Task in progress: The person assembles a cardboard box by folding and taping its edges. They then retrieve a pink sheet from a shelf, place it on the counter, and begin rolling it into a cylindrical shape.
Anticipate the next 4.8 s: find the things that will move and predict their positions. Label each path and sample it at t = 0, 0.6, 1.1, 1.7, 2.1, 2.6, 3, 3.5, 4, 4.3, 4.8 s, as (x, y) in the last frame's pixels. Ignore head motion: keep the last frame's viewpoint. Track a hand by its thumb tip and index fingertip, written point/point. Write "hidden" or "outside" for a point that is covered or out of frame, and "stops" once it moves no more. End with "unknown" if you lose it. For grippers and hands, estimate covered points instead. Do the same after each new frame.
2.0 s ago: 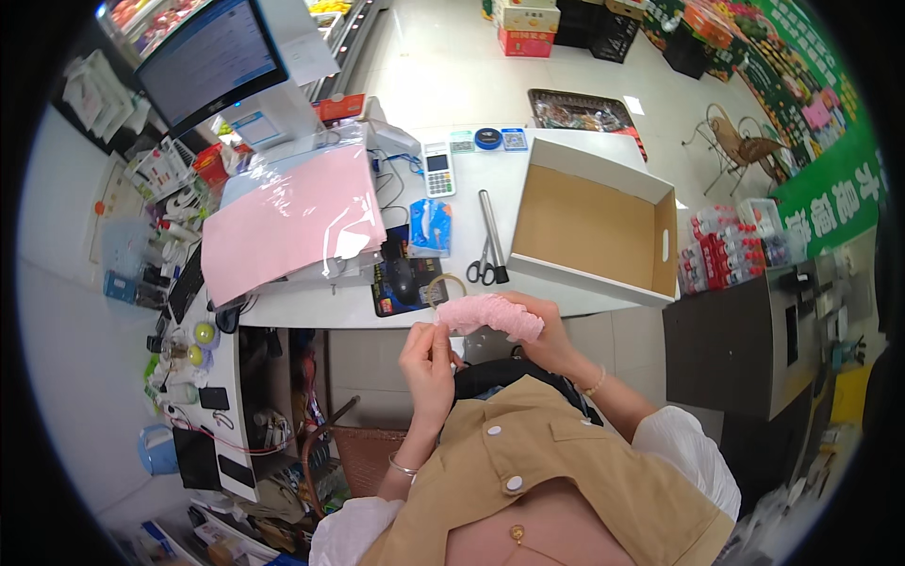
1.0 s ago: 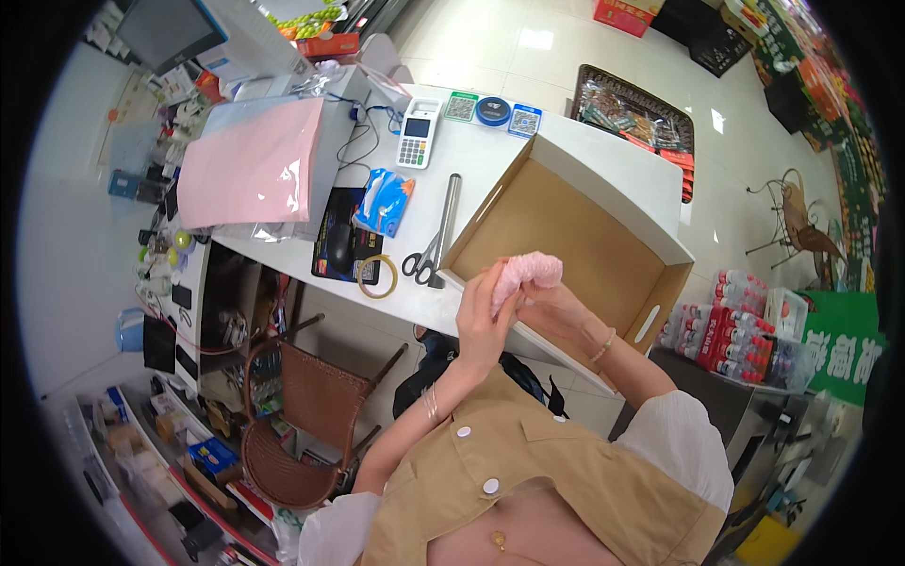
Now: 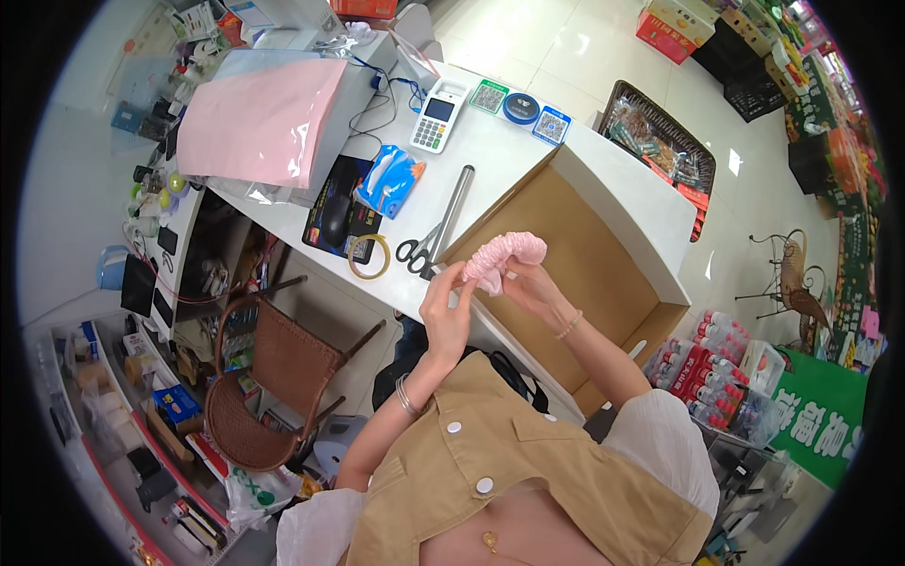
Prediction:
ruffled pink paper roll: (501, 250) (482, 245) (478, 247) (476, 248) (475, 248) (488, 241) (484, 240) (463, 247) (465, 244) (468, 244) (475, 235)
left hand: (474, 283)/(463, 264) (466, 280)/(445, 281) (466, 279)/(446, 279) (462, 277)/(443, 277) (459, 273)/(434, 248) (487, 256)/(461, 215) (484, 258)/(457, 218) (457, 287)/(426, 233) (453, 274)/(436, 244) (463, 268)/(437, 233) (475, 248)/(455, 216)
right hand: (507, 256)/(501, 244) (490, 249)/(481, 240) (484, 251)/(477, 239) (482, 255)/(475, 242) (481, 256)/(475, 241) (478, 250)/(468, 240) (474, 260)/(466, 241) (465, 254)/(457, 243) stops

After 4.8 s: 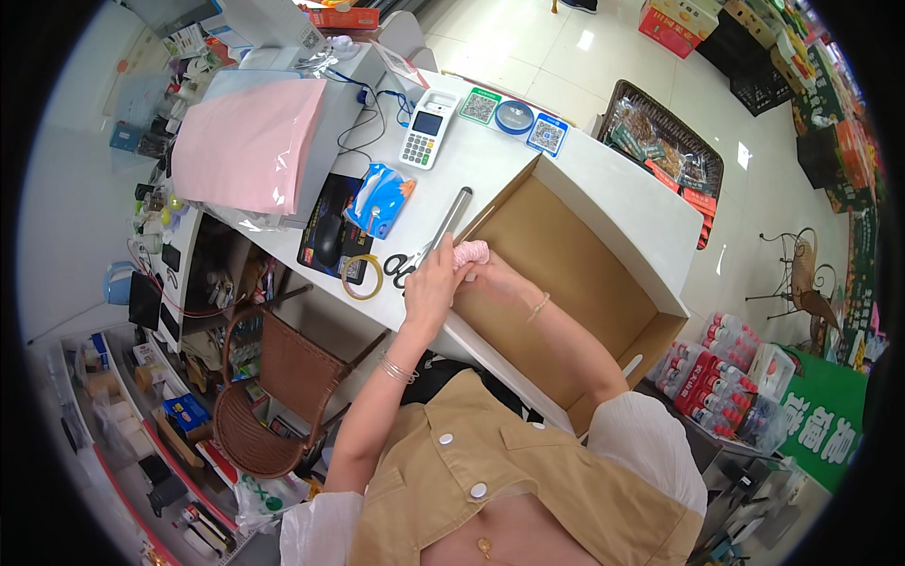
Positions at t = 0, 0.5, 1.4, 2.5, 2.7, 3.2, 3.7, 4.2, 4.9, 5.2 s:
ruffled pink paper roll: (468, 253) (467, 248) (472, 234) (452, 245) (453, 247) (454, 264) (451, 262) (469, 270) (456, 286) (456, 286)
left hand: (468, 267)/(447, 235) (469, 263)/(446, 242) (470, 250)/(458, 218) (437, 267)/(431, 252) (440, 267)/(435, 252) (444, 278)/(442, 264) (437, 271)/(435, 258) (456, 279)/(457, 254) (234, 218)/(232, 218) (225, 192)/(234, 194)
right hand: (461, 267)/(450, 256) (473, 252)/(461, 249) (468, 244)/(460, 245) (487, 218)/(455, 213) (485, 218)/(460, 215) (483, 231)/(463, 231) (475, 227)/(464, 244) (499, 242)/(479, 250) (339, 141)/(344, 145) (352, 144)/(360, 154)

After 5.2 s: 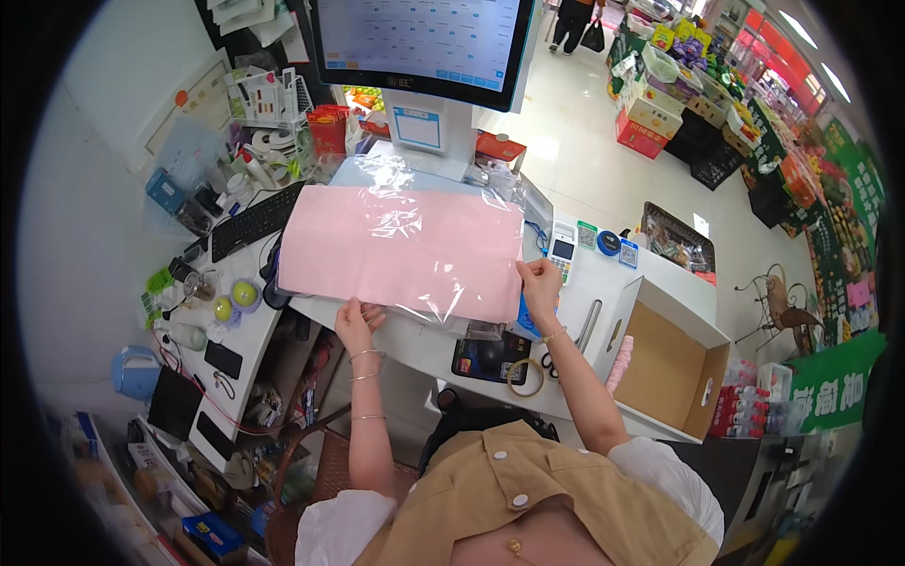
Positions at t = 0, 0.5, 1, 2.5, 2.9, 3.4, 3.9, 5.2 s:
pink sheets in clear plastic: (402, 252) (408, 246) (413, 244) (420, 251) (421, 253) (415, 254) (401, 256) (419, 248)
left hand: (353, 297)/(359, 301) (349, 284)/(351, 297) (375, 305)/(350, 290) (498, 336)/(501, 321) (507, 331)/(516, 318) (507, 325)/(506, 320) (286, 303)/(288, 306) (508, 336)/(508, 325)
right hand: (519, 263)/(525, 272) (523, 268)/(521, 278) (523, 272)/(523, 283) (513, 294)/(511, 306) (523, 288)/(516, 303) (523, 308)/(513, 322) (535, 317)/(526, 327) (522, 319)/(515, 327)

